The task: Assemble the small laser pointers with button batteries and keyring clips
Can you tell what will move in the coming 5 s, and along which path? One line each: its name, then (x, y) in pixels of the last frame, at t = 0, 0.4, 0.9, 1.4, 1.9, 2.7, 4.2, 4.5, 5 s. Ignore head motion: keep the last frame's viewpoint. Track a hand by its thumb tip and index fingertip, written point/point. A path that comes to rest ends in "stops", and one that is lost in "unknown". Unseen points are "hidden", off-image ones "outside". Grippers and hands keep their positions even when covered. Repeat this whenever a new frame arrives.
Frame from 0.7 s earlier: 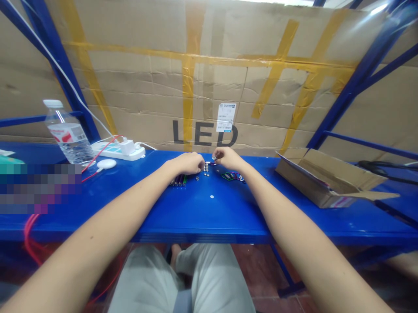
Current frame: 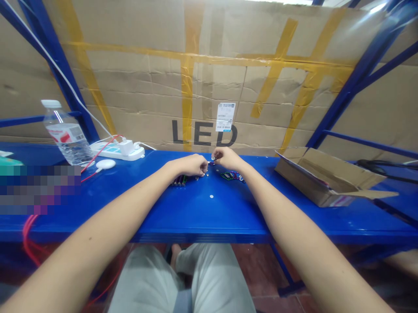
left hand: (201, 175)/(203, 176) (200, 176)/(202, 177) (211, 158)/(215, 157) (203, 160)/(208, 161) (195, 169)/(202, 172) (204, 162)/(210, 163) (209, 167)/(212, 169) (212, 159)/(215, 160) (210, 159)/(213, 156)

